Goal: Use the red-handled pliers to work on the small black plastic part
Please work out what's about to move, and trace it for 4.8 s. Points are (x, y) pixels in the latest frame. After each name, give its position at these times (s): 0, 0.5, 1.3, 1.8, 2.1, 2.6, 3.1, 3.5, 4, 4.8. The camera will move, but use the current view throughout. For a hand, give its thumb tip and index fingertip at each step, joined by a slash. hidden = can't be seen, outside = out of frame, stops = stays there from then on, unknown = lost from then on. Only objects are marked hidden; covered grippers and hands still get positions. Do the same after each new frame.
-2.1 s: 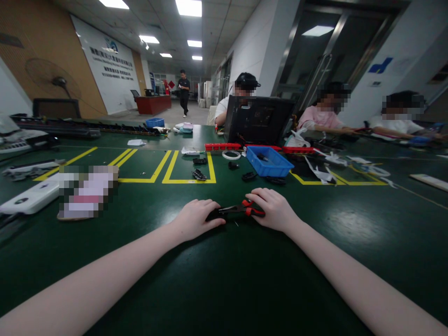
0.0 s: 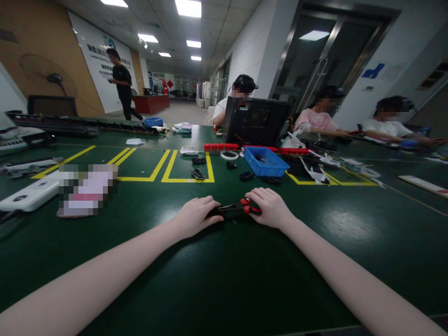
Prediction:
left hand: (222, 217)/(221, 208) (222, 218)/(221, 208) (221, 221)/(222, 208) (223, 220)/(223, 209) (223, 220)/(224, 210) (221, 222)/(224, 207) (220, 221)/(224, 207) (222, 219)/(226, 208) (221, 216)/(226, 205) (213, 210)/(225, 207)

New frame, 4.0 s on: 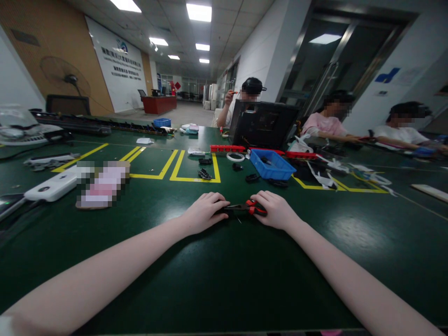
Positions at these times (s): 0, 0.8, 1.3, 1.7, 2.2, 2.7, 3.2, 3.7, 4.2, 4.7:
left hand: (227, 215)/(232, 205) (220, 210)/(231, 207) (224, 216)/(224, 214) (224, 216)/(221, 214) (225, 215)/(222, 213) (225, 218)/(225, 212) stops

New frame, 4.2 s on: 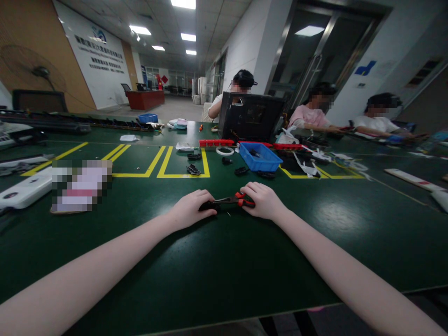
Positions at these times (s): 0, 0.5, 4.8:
left hand: (214, 211)/(215, 206) (215, 212)/(217, 204) (216, 212)/(222, 200)
right hand: (243, 202)/(240, 194) (242, 204)/(240, 196) (238, 214)/(238, 194)

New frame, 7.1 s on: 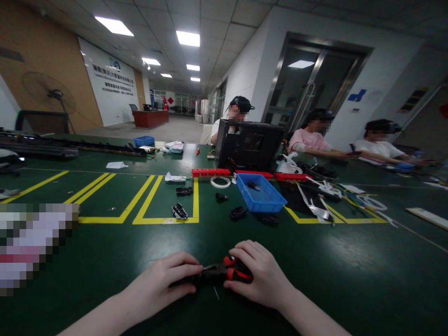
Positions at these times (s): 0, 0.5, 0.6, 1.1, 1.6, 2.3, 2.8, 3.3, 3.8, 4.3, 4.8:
red-handled pliers: (227, 270) (226, 268) (227, 267) (230, 265) (228, 266) (233, 251) (232, 252) (231, 247) (220, 230) (214, 219) (210, 217)
small black plastic part: (189, 278) (194, 277) (194, 277) (191, 276) (189, 277) (190, 270) (191, 268) (190, 274) (190, 276) (189, 240) (179, 236)
left hand: (190, 283)/(207, 269) (190, 284)/(204, 269) (190, 284)/(203, 270) (189, 285)/(201, 267) (187, 285)/(199, 266) (187, 279)/(200, 261) (186, 278)/(200, 261) (186, 280)/(200, 265) (185, 276)/(202, 265) (182, 245)/(195, 235) (177, 241)/(186, 231)
right hand: (228, 283)/(230, 255) (227, 277)/(228, 253) (227, 278)/(228, 252) (228, 274)/(230, 251) (227, 274)/(229, 252) (232, 259)/(236, 238) (237, 249)/(231, 234) (234, 235)/(232, 228) (225, 214)/(231, 206) (221, 206)/(230, 201) (221, 204)/(224, 204)

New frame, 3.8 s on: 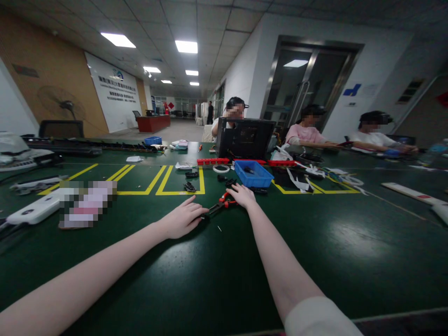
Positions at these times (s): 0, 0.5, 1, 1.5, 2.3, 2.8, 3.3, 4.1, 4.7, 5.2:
red-handled pliers: (223, 203) (218, 196) (214, 194) (213, 193) (212, 193) stops
small black plastic part: (203, 219) (200, 201) (192, 201) stops
left hand: (199, 219)/(210, 213) (196, 204)/(204, 198) (191, 203)/(197, 197) (191, 205)/(196, 195) (191, 201)/(192, 198) (190, 202)/(194, 196) (190, 204)/(193, 200) (191, 203)/(197, 195) stops
right hand: (226, 189)/(231, 186) (222, 184)/(230, 182) (223, 182)/(225, 184) (210, 198)/(212, 187) (210, 197)/(217, 190) (209, 198)/(217, 191) (210, 199)/(218, 192) (211, 200)/(217, 194) stops

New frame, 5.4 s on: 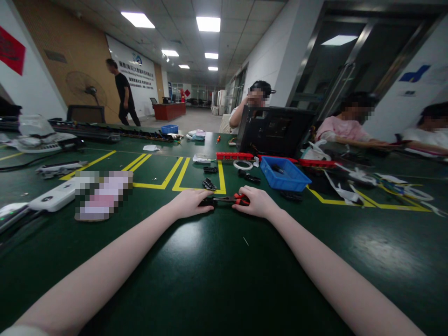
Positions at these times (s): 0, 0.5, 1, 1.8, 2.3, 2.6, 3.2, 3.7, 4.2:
red-handled pliers: (236, 199) (236, 199) (236, 199) (237, 198) (235, 197) (236, 193) (234, 191) (234, 190) (230, 198)
left hand: (212, 207)/(212, 195) (212, 207)/(206, 200) (212, 209)/(209, 200) (212, 205)/(217, 194) (212, 206)/(216, 199) (211, 205)/(217, 201) (212, 213)/(209, 206) (210, 206)/(214, 200) (210, 206)/(215, 197)
right hand: (233, 206)/(242, 200) (234, 205)/(241, 198) (234, 205)/(241, 198) (234, 203)/(240, 195) (233, 204)/(238, 194) (233, 199)/(239, 187) (236, 195)/(238, 184) (235, 196)/(241, 188) (233, 203)/(234, 192)

